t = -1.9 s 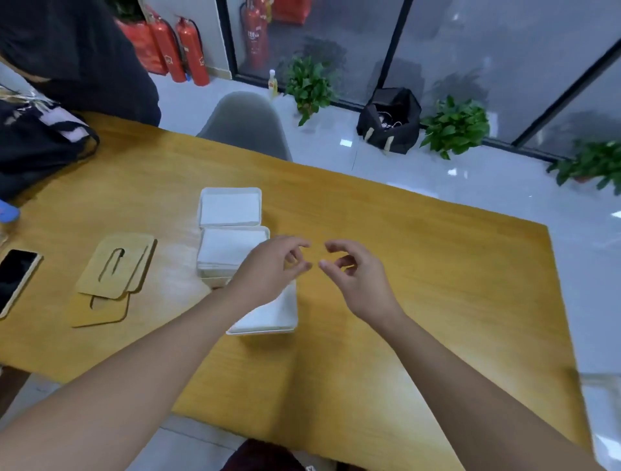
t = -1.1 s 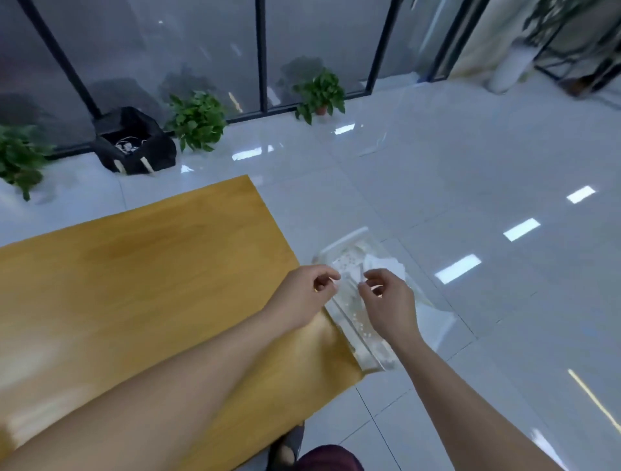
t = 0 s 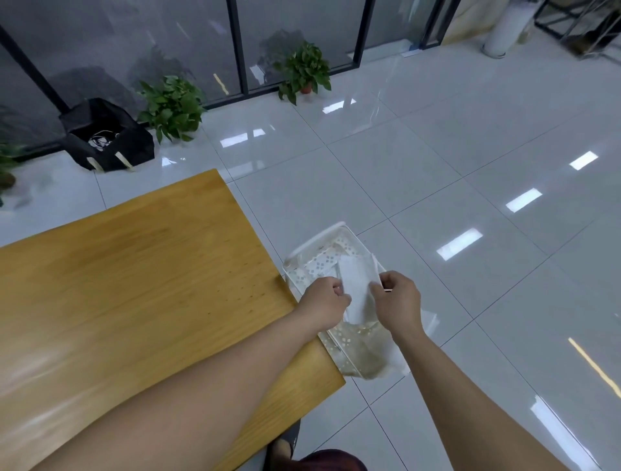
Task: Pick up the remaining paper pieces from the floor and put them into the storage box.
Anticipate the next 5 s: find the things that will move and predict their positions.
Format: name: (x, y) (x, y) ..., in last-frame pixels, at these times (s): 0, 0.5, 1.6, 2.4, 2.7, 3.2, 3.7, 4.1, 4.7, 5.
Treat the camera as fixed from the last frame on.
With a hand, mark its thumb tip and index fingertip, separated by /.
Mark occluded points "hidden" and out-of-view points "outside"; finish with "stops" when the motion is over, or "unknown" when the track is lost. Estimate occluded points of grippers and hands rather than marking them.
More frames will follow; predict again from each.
stack of white paper tissues: (358, 287) (361, 288) (363, 282) (192, 311) (10, 362) outside outside outside outside outside
left hand: (344, 298)/(336, 298) (354, 290)/(347, 279) (358, 276)/(345, 262) (190, 314)/(187, 293) outside outside outside outside outside outside
right hand: (378, 285)/(376, 289) (368, 288)/(375, 291) (374, 276)/(366, 277) (185, 281)/(190, 272) (34, 326)/(32, 327) outside outside outside outside outside

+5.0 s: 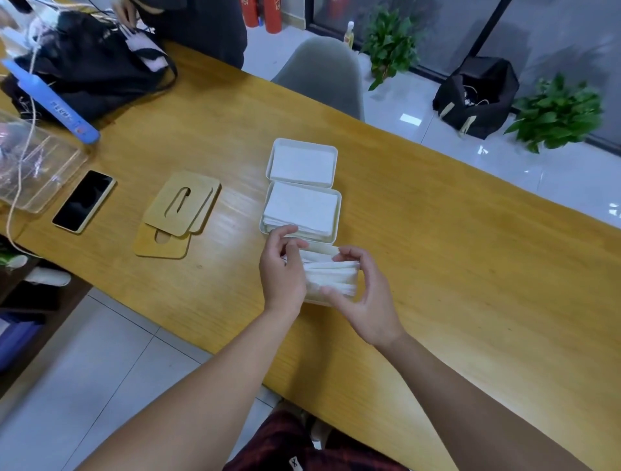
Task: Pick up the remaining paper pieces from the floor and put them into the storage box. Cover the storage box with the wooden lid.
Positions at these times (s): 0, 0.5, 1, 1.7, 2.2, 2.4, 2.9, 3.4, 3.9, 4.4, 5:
stack of white paper tissues: (328, 274) (327, 264) (327, 280) (334, 249) (309, 168) (302, 159) stops
left hand: (291, 245)/(299, 229) (308, 232)/(307, 226) (294, 236)/(300, 245) (307, 231)/(300, 204) (282, 168)/(284, 157) (278, 161)/(283, 150) (286, 164)/(291, 153) (292, 166)/(291, 158) (267, 174)/(270, 164) (223, 255)/(226, 241) (159, 220)/(148, 197)
right hand: (326, 279)/(341, 250) (348, 253)/(346, 246) (343, 265)/(344, 264) (354, 259)/(372, 230) (332, 178)/(331, 167) (325, 169)/(324, 157) (322, 174)/(323, 164) (322, 172)/(319, 161) (311, 183)/(316, 163) (256, 267)/(261, 248) (171, 226)/(193, 212)

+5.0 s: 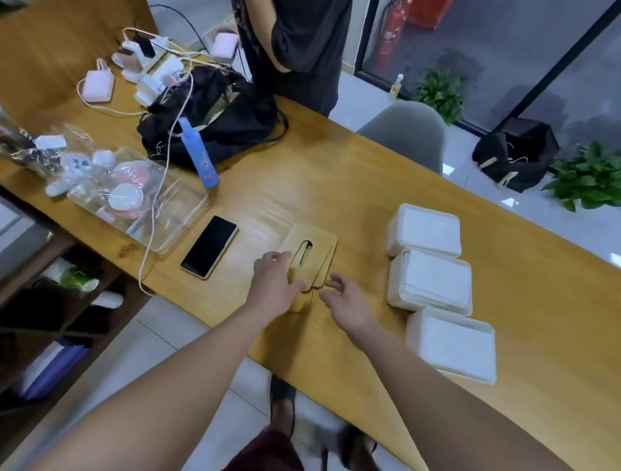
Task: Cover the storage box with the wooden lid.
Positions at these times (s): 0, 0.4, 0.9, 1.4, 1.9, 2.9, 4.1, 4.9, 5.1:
slotted wooden lid: (304, 254) (301, 255) (346, 266) (458, 338) (461, 347) (451, 346) (450, 344) (454, 347) (454, 347)
left hand: (305, 279)/(288, 253) (295, 267)/(280, 241) (322, 248)/(332, 236) (458, 306)/(463, 297) (434, 332)/(433, 328) (421, 330)/(426, 334) (425, 315)/(422, 315) (335, 271)/(331, 269) (305, 264)/(284, 250)
right hand: (322, 288)/(332, 272) (312, 277)/(327, 269) (378, 282)/(388, 276) (518, 345)/(515, 340) (510, 351)/(510, 350) (496, 350)/(495, 343) (492, 328)/(473, 322) (380, 294)/(377, 286) (338, 278)/(343, 274)

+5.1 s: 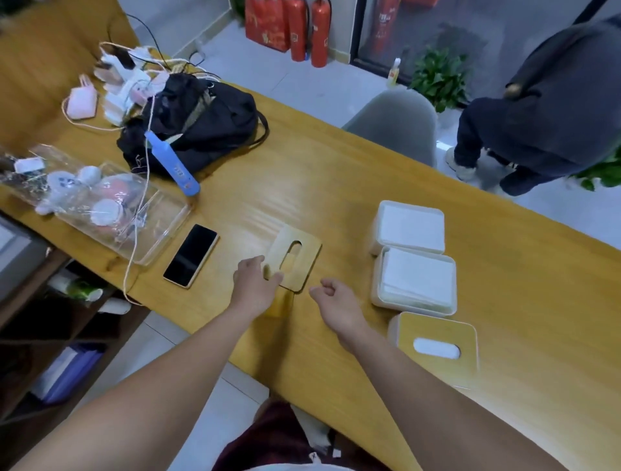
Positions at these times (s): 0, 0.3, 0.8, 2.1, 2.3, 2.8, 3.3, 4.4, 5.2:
slotted wooden lid: (292, 257) (291, 257) (313, 253) (415, 225) (415, 224) (411, 226) (410, 228) (414, 221) (414, 221)
darker yellow slotted wooden lid: (279, 305) (279, 305) (279, 305) (279, 305) (279, 305) (279, 305) (279, 305) (279, 305) (272, 284)
left hand: (281, 270)/(262, 257) (284, 268)/(269, 255) (292, 241)/(296, 228) (382, 216)/(386, 199) (383, 215)/(382, 199) (386, 205)/(379, 194) (385, 202)/(390, 201) (354, 209)/(353, 204) (259, 280)/(245, 269)
right hand: (311, 283)/(321, 278) (300, 268)/(311, 271) (310, 278)/(315, 273) (445, 227)/(442, 234) (449, 225)/(454, 242) (451, 211)/(449, 217) (445, 211)/(430, 213) (438, 213)/(444, 200) (283, 292)/(292, 286)

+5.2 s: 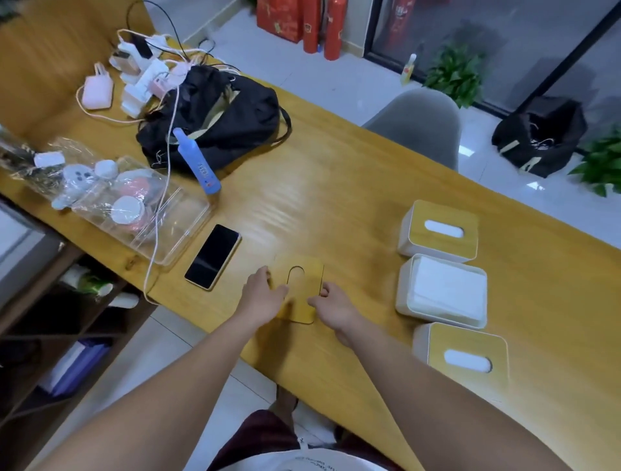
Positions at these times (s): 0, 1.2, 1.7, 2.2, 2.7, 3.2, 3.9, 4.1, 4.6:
darker yellow slotted wooden lid: (296, 288) (451, 303) (477, 291) (455, 288) stops
left hand: (286, 285)/(270, 272) (444, 276)/(458, 261) (432, 265)/(458, 262) (414, 274)/(428, 264) (421, 276)/(412, 253) (418, 262)/(413, 249) (413, 265)/(413, 254) (414, 264)/(412, 255) (424, 260)/(422, 260)
right hand: (310, 298)/(317, 292) (486, 298)/(477, 294) (502, 302)/(493, 301) (489, 292)/(495, 280) (487, 297)/(490, 291) (483, 290)/(492, 265) (486, 279)/(478, 266) (484, 278)/(475, 267) (488, 283)/(480, 272)

